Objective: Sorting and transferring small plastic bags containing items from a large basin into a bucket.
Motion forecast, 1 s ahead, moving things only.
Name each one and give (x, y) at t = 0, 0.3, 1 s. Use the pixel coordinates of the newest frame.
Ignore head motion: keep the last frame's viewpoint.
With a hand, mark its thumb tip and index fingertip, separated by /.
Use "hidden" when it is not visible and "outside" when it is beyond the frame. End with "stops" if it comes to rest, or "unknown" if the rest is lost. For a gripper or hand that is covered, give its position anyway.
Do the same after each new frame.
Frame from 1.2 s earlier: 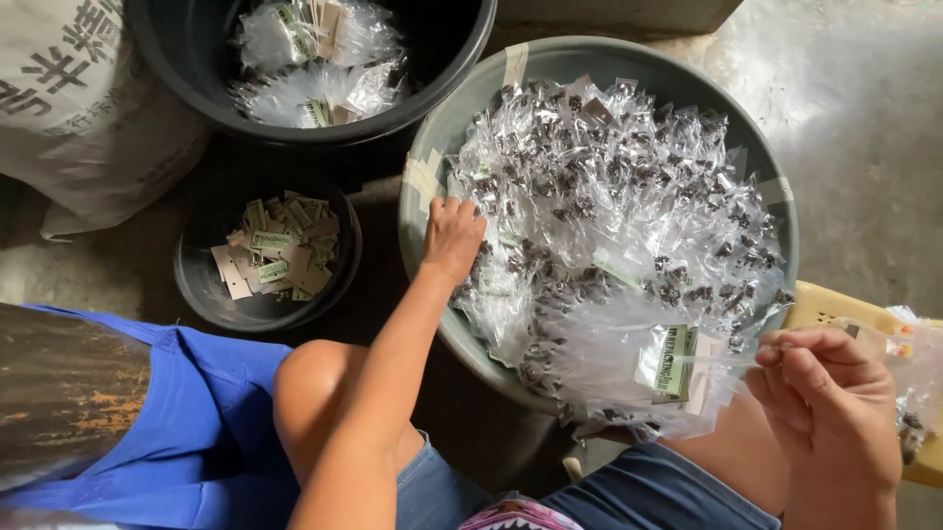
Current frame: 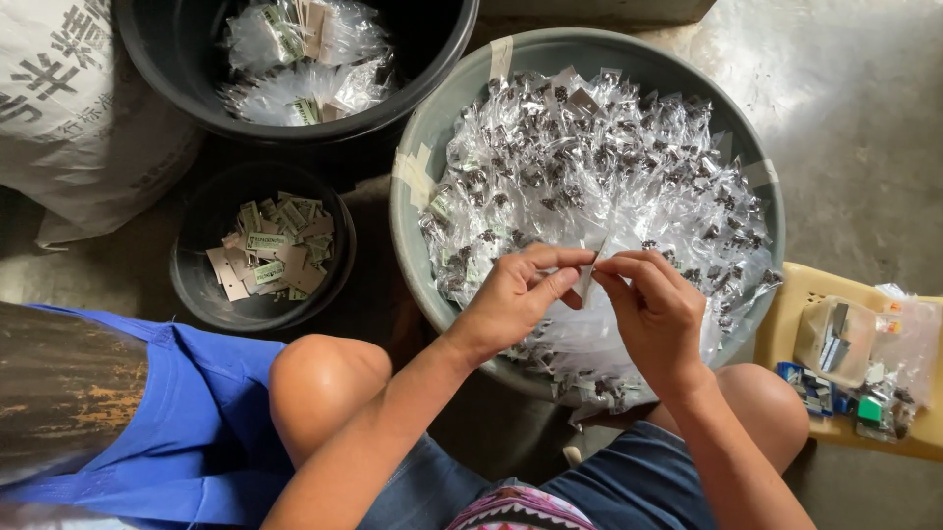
strung bundle of small plastic bags: (592, 342) (588, 344) (616, 338)
small green cardboard label: (585, 278) (580, 291) (645, 306)
left hand: (575, 273)/(595, 255) (585, 281)/(593, 275) (681, 307)/(677, 275)
right hand: (601, 265)/(598, 269) (592, 280)/(586, 275) (727, 318)/(721, 308)

